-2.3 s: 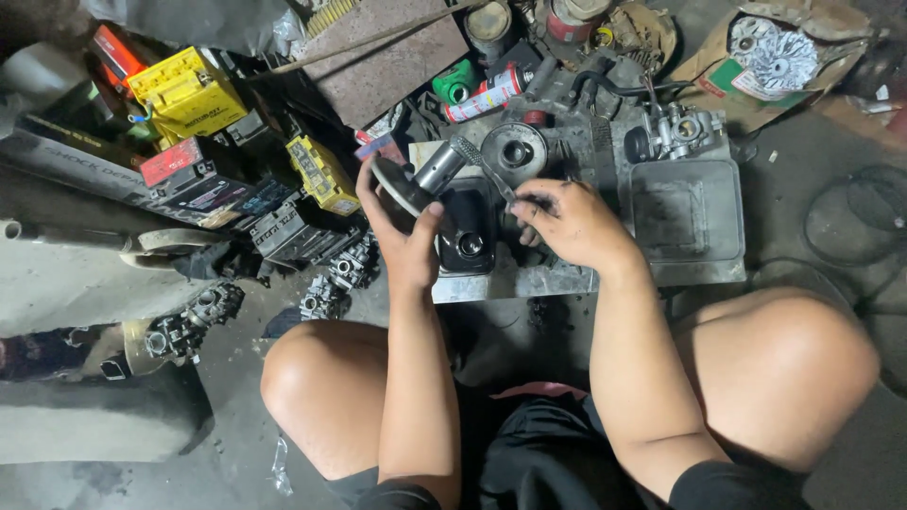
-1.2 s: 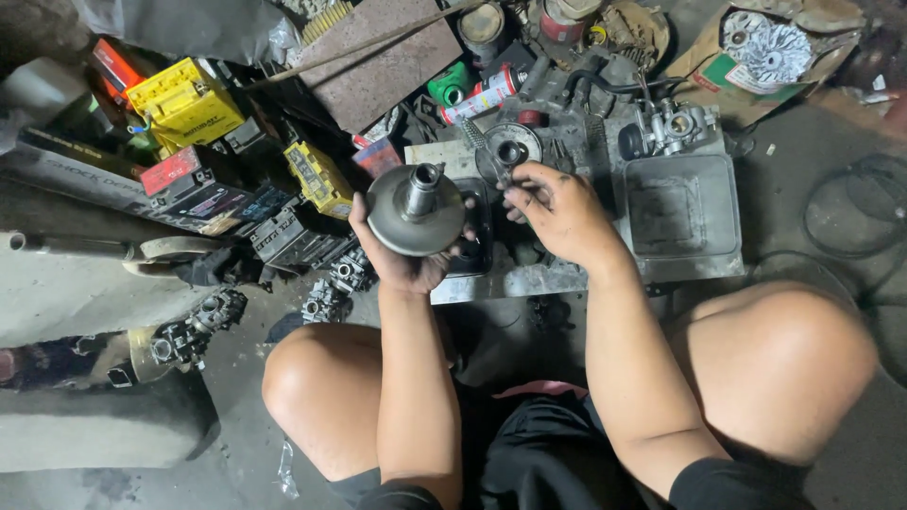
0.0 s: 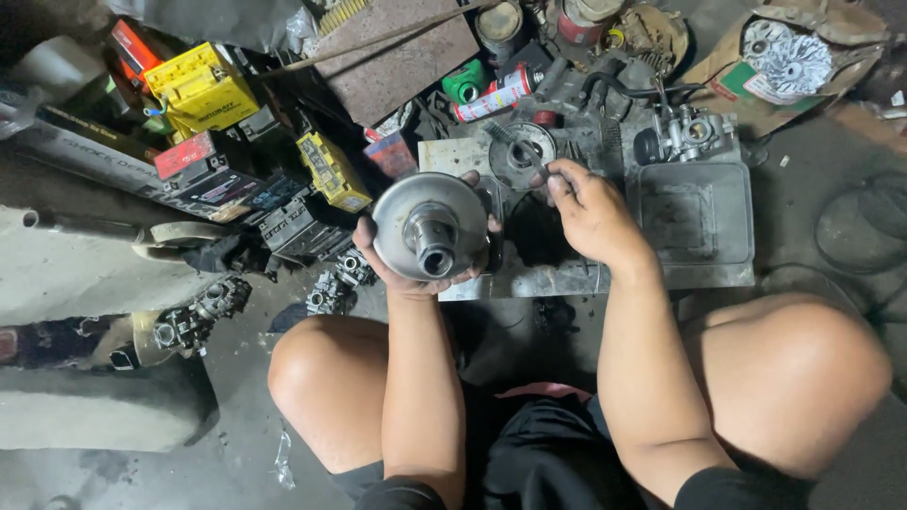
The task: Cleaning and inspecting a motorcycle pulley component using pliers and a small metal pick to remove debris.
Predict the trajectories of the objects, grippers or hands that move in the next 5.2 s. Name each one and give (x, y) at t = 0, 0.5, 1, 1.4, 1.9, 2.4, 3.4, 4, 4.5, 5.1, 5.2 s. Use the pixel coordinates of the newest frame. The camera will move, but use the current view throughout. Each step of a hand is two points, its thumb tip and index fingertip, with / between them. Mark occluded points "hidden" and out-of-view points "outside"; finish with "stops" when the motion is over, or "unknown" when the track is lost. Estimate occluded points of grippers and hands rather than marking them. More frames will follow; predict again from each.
round metal pulley with shaft: (429, 228) (452, 201) (462, 194) (470, 196) (479, 195) (486, 195) (490, 206) (507, 197) (484, 204) (453, 212) (456, 216)
small cleaning brush: (529, 159) (534, 161) (539, 163) (560, 154) (548, 165) (542, 166) (545, 141) (582, 133) (573, 159) (535, 201) (531, 210)
left hand: (413, 234)/(440, 173) (474, 247)/(419, 144) (504, 224)/(419, 157) (510, 226)/(433, 163) (516, 226)/(446, 160) (517, 230)/(456, 161) (532, 258)/(457, 159) (532, 274)/(461, 137) (482, 237)/(482, 178) (402, 207)/(475, 166) (402, 203)/(483, 179)
right hand: (557, 179)/(548, 176) (561, 168)/(549, 191) (572, 178)/(564, 185) (591, 175)/(579, 180) (577, 178)/(567, 181) (573, 185)/(565, 183) (551, 170)/(545, 176) (536, 193)/(544, 163) (519, 212)/(528, 167) (555, 182)/(544, 201) (551, 188)/(545, 209)

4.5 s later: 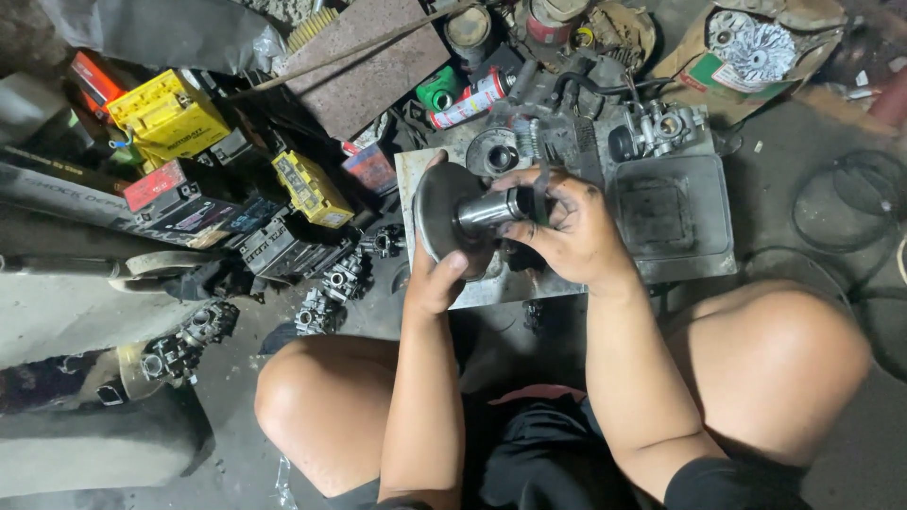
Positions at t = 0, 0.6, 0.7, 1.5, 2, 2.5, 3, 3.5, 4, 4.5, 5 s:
round metal pulley with shaft: (461, 218) (430, 229) (433, 232) (460, 244) (459, 238) (445, 232) (441, 232) (445, 231) (450, 234) (443, 213) (472, 207)
small cleaning brush: (544, 169) (510, 213) (506, 223) (498, 244) (495, 224) (493, 251) (501, 250) (482, 273) (492, 260) (535, 168) (519, 181)
left hand: (462, 251)/(458, 190) (377, 228)/(449, 180) (378, 224)/(459, 192) (410, 209)/(485, 209) (403, 212)/(484, 217) (395, 219)/(461, 197) (385, 213)/(466, 216) (395, 214)/(453, 199) (394, 214)/(474, 219) (448, 229)/(444, 190) (498, 246)/(439, 160)
right hand: (495, 226)/(500, 180) (527, 193)/(520, 212) (524, 200)/(520, 220) (516, 225)/(526, 234) (515, 207)/(523, 215) (503, 232)/(524, 242) (514, 229)/(532, 239) (492, 259)/(510, 257) (503, 247)/(517, 249) (513, 206)/(523, 198) (493, 219)/(493, 214)

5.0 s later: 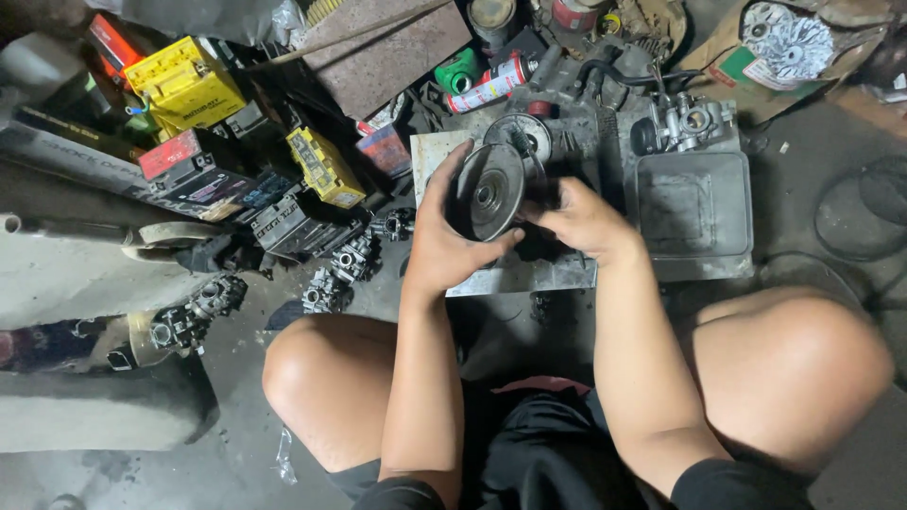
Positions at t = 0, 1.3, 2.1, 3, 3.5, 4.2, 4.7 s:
round metal pulley with shaft: (490, 193) (464, 190) (466, 195) (411, 195) (414, 196) (422, 192) (444, 191)
small cleaning brush: (539, 169) (547, 170) (542, 160) (497, 205) (489, 207) (473, 212) (472, 195)
left hand: (516, 234)/(461, 142) (516, 237)/(413, 139) (426, 170)/(466, 181) (394, 177)/(434, 182) (395, 178)/(433, 182) (404, 179)/(439, 180) (411, 183)/(444, 184)
right hand: (509, 207)/(510, 201) (519, 185)/(508, 188) (501, 190)/(506, 201) (509, 206)/(500, 193) (502, 209)/(495, 204) (506, 210)/(495, 209) (500, 198)/(498, 192)

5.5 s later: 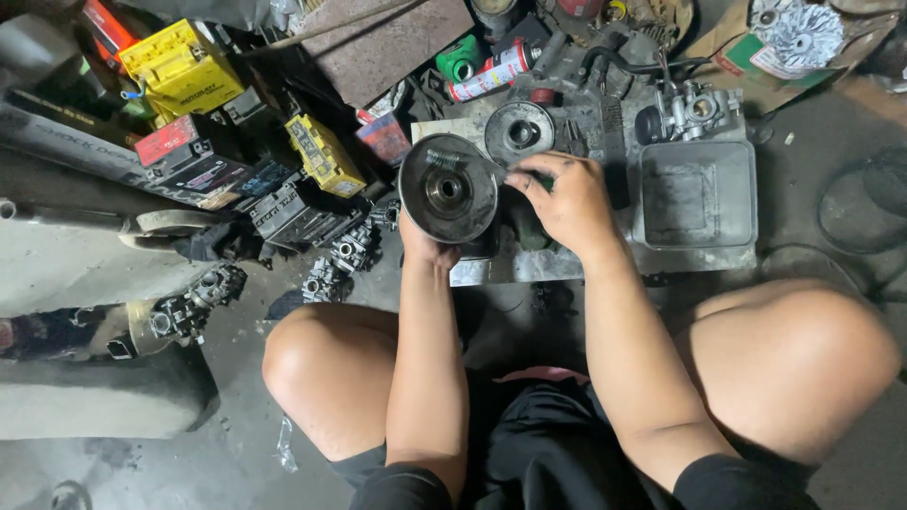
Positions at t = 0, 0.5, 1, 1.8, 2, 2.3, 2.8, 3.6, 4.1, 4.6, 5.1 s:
round metal pulley with shaft: (449, 188) (441, 191) (455, 193) (459, 197) (457, 196) (441, 191) (436, 193) (419, 180) stops
small cleaning brush: (480, 166) (467, 207) (491, 166) (479, 183) (494, 161) (498, 174) (493, 181) (513, 155) (511, 182) (488, 195) (495, 192)
left hand: (408, 173)/(437, 173) (404, 177)/(432, 176) (411, 179)/(437, 178) (405, 184)/(428, 183) (401, 185)/(424, 185) (390, 185)/(412, 185) (386, 187)/(407, 187) (386, 181)/(405, 183) stops
right hand: (510, 173)/(514, 169) (496, 200)/(497, 191) (514, 172)/(518, 166) (506, 181)/(509, 171) (519, 170)/(524, 164) (522, 180)/(525, 172) (514, 187)/(514, 176) (533, 158)/(533, 165) (525, 196)/(524, 188) (496, 200)/(495, 188) (515, 202)/(506, 188)

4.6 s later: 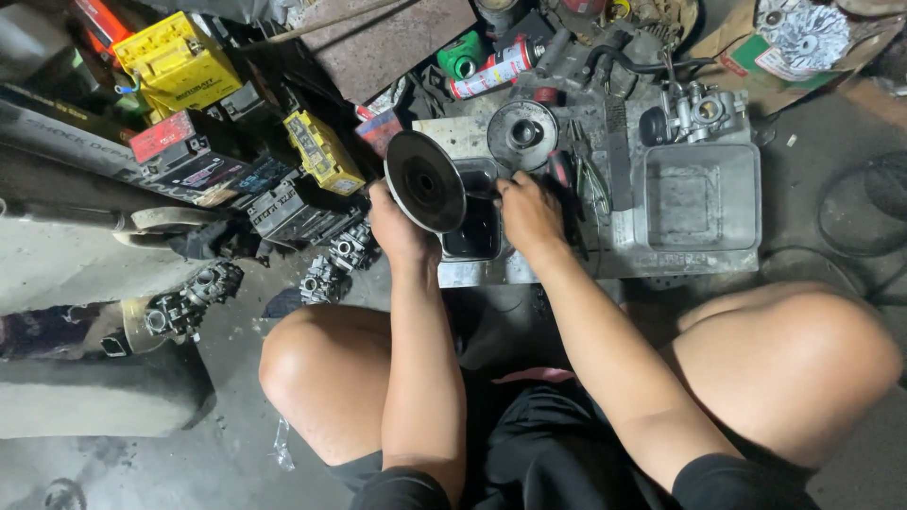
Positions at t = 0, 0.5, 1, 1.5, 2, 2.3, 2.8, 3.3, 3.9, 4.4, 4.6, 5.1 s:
round metal pulley with shaft: (424, 181) (421, 180) (425, 170) (408, 174) (410, 176) (412, 177) (426, 181) (424, 185) (456, 200) (461, 213) (468, 220) (441, 190)
small cleaning brush: (489, 195) (496, 193) (475, 176) (475, 204) (483, 187) (472, 210) (496, 171) (488, 208) (515, 170) (493, 186) (499, 177) (507, 172)
left hand: (388, 179)/(406, 183) (384, 179)/(403, 186) (375, 172)/(402, 180) (359, 184)/(389, 176) (364, 181)/(386, 177) (368, 181)/(389, 179) (370, 186)/(390, 185) (375, 185)/(394, 187) (380, 190)/(398, 193) (384, 194)/(400, 199) stops
right hand: (496, 201)/(496, 189) (516, 203)/(507, 189) (510, 212)/(500, 201) (509, 222)/(499, 212) (522, 202)/(507, 195) (514, 221)/(499, 214) (534, 189)/(518, 179) (533, 214)/(516, 207) (545, 180)/(535, 167) (526, 184)/(519, 174) (530, 176)/(523, 164) (535, 182)/(525, 173)

